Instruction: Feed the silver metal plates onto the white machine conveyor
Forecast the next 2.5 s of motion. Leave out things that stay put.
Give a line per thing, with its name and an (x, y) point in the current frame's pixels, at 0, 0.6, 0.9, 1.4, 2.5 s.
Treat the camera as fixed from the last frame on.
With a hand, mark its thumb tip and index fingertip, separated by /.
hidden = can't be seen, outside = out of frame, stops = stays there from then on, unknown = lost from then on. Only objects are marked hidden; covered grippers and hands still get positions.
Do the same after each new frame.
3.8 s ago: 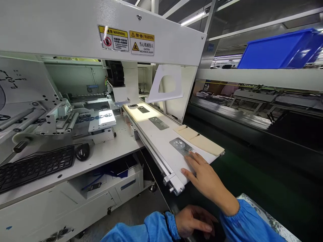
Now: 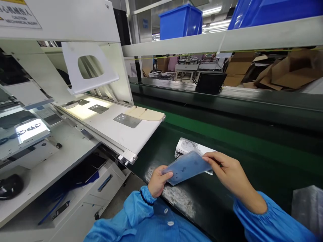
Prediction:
small bunch of silver plates: (187, 167) (169, 162) (169, 160) (167, 154) (170, 161)
clear plastic wrapper: (189, 167) (170, 160) (170, 158) (170, 150) (227, 140)
left hand: (173, 173)/(170, 171) (172, 175)/(173, 162) (172, 173)/(173, 163) (169, 165)/(172, 165) (170, 166)/(172, 165)
right hand: (205, 155)/(201, 159) (175, 152)/(172, 156) (175, 148)/(171, 151) (167, 155)/(166, 147) (206, 134)/(198, 131)

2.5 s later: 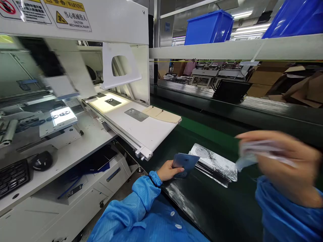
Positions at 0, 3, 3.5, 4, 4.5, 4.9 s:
small bunch of silver plates: (184, 165) (207, 187) (222, 206) (223, 204) (203, 188) (190, 166)
left hand: (184, 170)/(184, 169) (199, 187)/(193, 185) (211, 198)/(212, 196) (207, 197)/(207, 194) (207, 196)/(207, 184) (183, 169)/(191, 160)
right hand: (236, 143)/(225, 139) outside outside outside (211, 196)/(204, 192) (205, 177)/(197, 173)

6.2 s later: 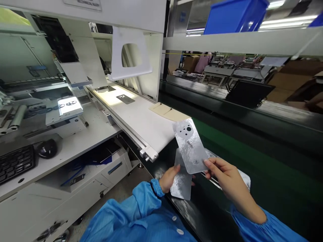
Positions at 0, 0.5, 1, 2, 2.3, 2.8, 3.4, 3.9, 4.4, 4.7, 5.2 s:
small bunch of silver plates: (182, 176) (180, 173) (175, 173) (182, 165) (182, 165) (181, 169) (190, 169) (193, 170) (191, 167) (199, 169) (192, 173)
silver metal plate: (191, 145) (155, 126) (149, 118) (148, 112) stops
silver metal plate: hidden hidden hidden hidden hidden hidden (215, 169) (219, 170) (245, 169) (206, 169) (200, 170)
left hand: (180, 163)/(191, 172) (176, 166)/(189, 172) (178, 166)/(188, 167) (178, 168)/(190, 169) (178, 169)/(189, 169) (179, 165)/(182, 164) (186, 164)/(187, 163) (195, 167)/(194, 162) (186, 159)/(196, 161) (197, 170)/(198, 166) (199, 174)/(197, 167)
right hand: (204, 161)/(203, 167) (168, 128)/(172, 128) (146, 136)/(150, 127) (147, 128)/(148, 120) (147, 127)/(149, 119) (191, 158)/(193, 156) (219, 165)/(221, 169) (226, 168)/(224, 169) (244, 164)/(242, 167) (211, 164)/(209, 168) (203, 162)/(203, 162)

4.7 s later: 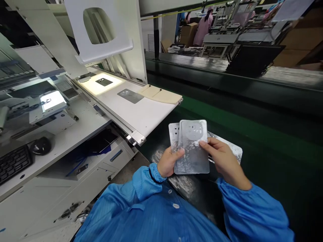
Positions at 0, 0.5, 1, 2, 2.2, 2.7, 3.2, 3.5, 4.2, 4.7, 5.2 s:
small bunch of silver plates: (188, 147) (182, 152) (173, 151) (169, 150) (169, 150) (168, 150) (167, 147) (167, 152) (169, 149) stops
silver metal plate: (195, 146) (190, 148) (181, 144) (184, 142) (184, 141) (152, 109) (141, 106) (140, 104) (138, 100) (137, 98) (132, 93)
left hand: (184, 148)/(187, 144) (187, 152)/(187, 146) (172, 143)/(183, 142) (165, 147)/(178, 153) (166, 148)/(178, 152) (166, 148)/(175, 151) (166, 149)/(173, 149) (166, 147)/(175, 145) (169, 146)/(173, 146) (168, 146)/(173, 146) (164, 146)/(175, 146)
right hand: (199, 140)/(198, 145) (193, 140)/(194, 139) (178, 151)/(186, 138) (187, 151)/(187, 138) (188, 150)/(189, 138) (159, 119)/(160, 109) (147, 118)/(148, 108) (138, 123)/(144, 113) (135, 116)/(142, 107) (134, 116)/(142, 106) (172, 138)/(173, 137)

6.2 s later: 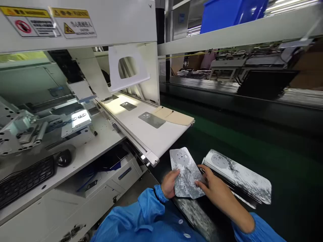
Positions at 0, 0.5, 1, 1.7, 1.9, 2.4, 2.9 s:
small bunch of silver plates: (187, 173) (184, 174) (210, 162) (229, 170) (226, 169) (227, 168) (223, 168)
left hand: (180, 169)/(184, 169) (181, 173)/(190, 172) (186, 184)/(194, 168) (189, 186)/(194, 170) stops
right hand: (198, 178)/(196, 166) (187, 188)/(189, 169) (220, 183)/(215, 166) (237, 182)/(235, 171) (236, 181)/(235, 169) (237, 180)/(234, 168) (238, 179)/(235, 166)

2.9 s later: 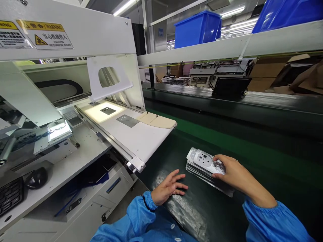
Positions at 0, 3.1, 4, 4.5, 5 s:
silver metal plate: (209, 163) (147, 134) (144, 129) (142, 128) (140, 128)
right hand: (214, 172)/(212, 161) (143, 151)/(143, 140) (139, 144)/(140, 134) (143, 149)/(144, 137) outside

